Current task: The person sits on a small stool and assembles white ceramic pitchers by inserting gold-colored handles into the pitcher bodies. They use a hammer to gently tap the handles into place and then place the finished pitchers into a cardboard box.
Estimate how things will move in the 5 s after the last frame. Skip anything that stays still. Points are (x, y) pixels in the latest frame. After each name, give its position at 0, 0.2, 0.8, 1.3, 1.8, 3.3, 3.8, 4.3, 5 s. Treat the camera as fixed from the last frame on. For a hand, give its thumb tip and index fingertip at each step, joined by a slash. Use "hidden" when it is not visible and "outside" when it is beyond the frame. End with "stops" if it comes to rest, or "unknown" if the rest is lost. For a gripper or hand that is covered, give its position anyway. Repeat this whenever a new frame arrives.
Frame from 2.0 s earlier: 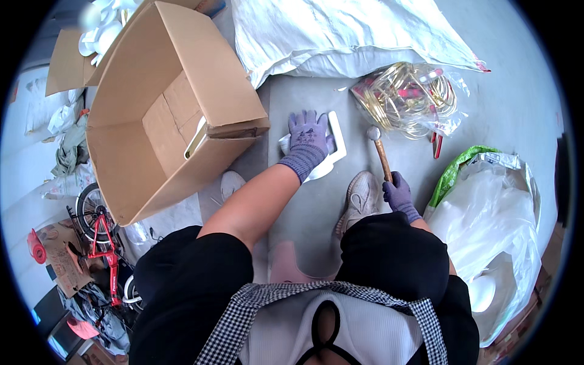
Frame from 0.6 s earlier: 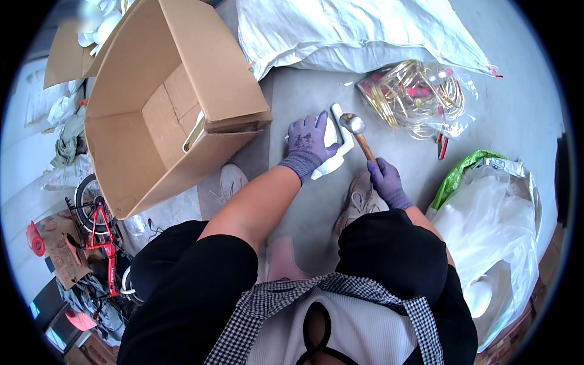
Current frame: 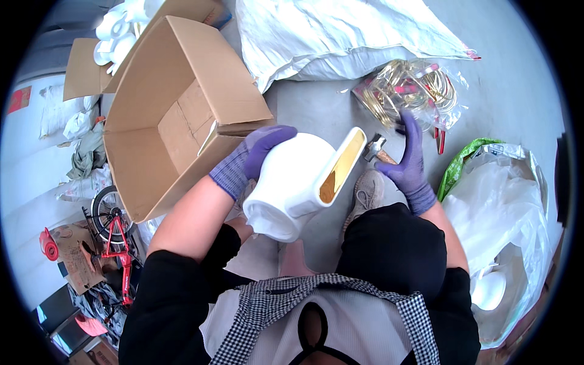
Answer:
wooden-handled hammer: (383, 155) (383, 155) (383, 155) (388, 160) (364, 153) (391, 170) stops
rounded white pitcher: (294, 182) (306, 197) (311, 153) (313, 156) (311, 156) (308, 174) (306, 178) (329, 176) (329, 176)
gold handle strip: (342, 165) (360, 171) hidden hidden hidden hidden (403, 151) (415, 157) (416, 166)
left hand: (292, 150)/(297, 135) (318, 145)/(329, 141) (298, 117)/(291, 120) (326, 132)/(317, 129) (321, 130)/(313, 129) (305, 149)/(295, 150) (305, 154)/(295, 154) (398, 191)/(373, 89) (418, 101)/(419, 103)
right hand: (373, 160)/(403, 112) (359, 203)/(348, 142) (375, 152)/(385, 131) (403, 182)/(407, 172) (370, 170)/(376, 172) (398, 147)/(401, 140) (417, 182)/(391, 172) (427, 196)/(392, 184) (429, 201)/(399, 200)

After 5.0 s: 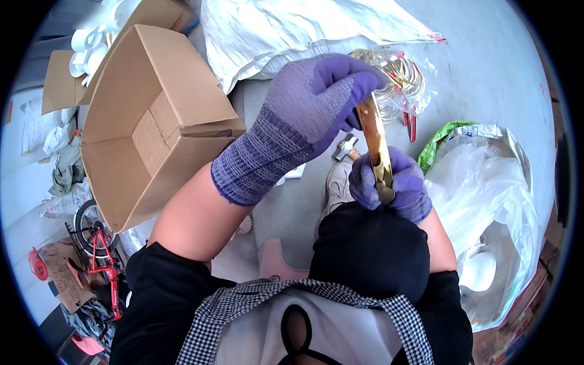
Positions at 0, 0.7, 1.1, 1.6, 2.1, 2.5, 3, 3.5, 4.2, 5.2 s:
rounded white pitcher: (290, 173) (290, 173) (273, 161) (274, 159) (305, 157) (305, 157) (305, 157) (305, 157) (305, 157) (501, 225)
gold handle strip: (377, 148) (448, 104) hidden hidden hidden hidden hidden hidden hidden hidden
clear plastic bag of gold trim pieces: (400, 84) (400, 84) (400, 84) (400, 84) (393, 72) (397, 78) (394, 80) (389, 83) (380, 86) (376, 89)
red strip: (413, 128) (413, 128) (413, 128) (403, 116) (398, 134) (387, 143) (434, 85) hidden hidden hidden
red strip: (405, 120) (405, 120) (405, 120) (400, 116) (430, 69) hidden hidden hidden hidden hidden
left hand: (371, 80)/(375, 84) (316, 134)/(307, 97) (290, 165)/(282, 144) (285, 159)/(282, 145) (388, 97)/(398, 82) (365, 98)/(368, 93) (358, 100)/(362, 97) (346, 113)/(350, 109) (338, 120)/(336, 91) (325, 237)/(372, 187)
right hand: (396, 183)/(365, 185) (445, 114)/(443, 90) (422, 71)/(429, 65) (396, 124)/(406, 120) (437, 94)/(438, 78) (403, 135)/(404, 129) (430, 98)/(435, 85) (430, 72)/(430, 76) (420, 74)/(427, 68) (512, 261)/(541, 226)

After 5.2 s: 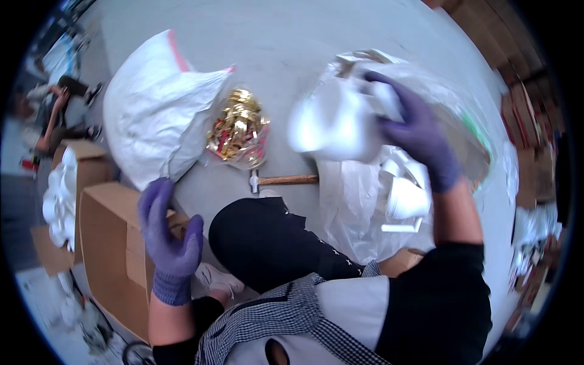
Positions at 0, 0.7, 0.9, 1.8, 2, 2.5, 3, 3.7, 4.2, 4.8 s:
wooden-handled hammer: (281, 181) (281, 181) (281, 181) (288, 180) (287, 181) (256, 176) (268, 182) (265, 184) (270, 176) (262, 183)
tapered white pitcher with gold-trimmed handle: hidden (162, 244) (178, 241) (235, 224) (233, 214) (223, 194) stops
left hand: (194, 217)/(170, 182) (153, 250)/(143, 245) (177, 244)/(170, 236) (238, 208)/(237, 203) (234, 196)/(226, 182) (221, 216)/(216, 191) (224, 209)/(226, 187) stops
right hand: (384, 124)/(374, 76) (405, 111)/(405, 105) (311, 152)/(302, 139) (302, 183)/(302, 175) (303, 188)/(303, 180) (264, 187)/(270, 186) (274, 193)/(282, 191) (270, 193)/(277, 189) (276, 188)/(284, 188) (268, 191)/(276, 188)

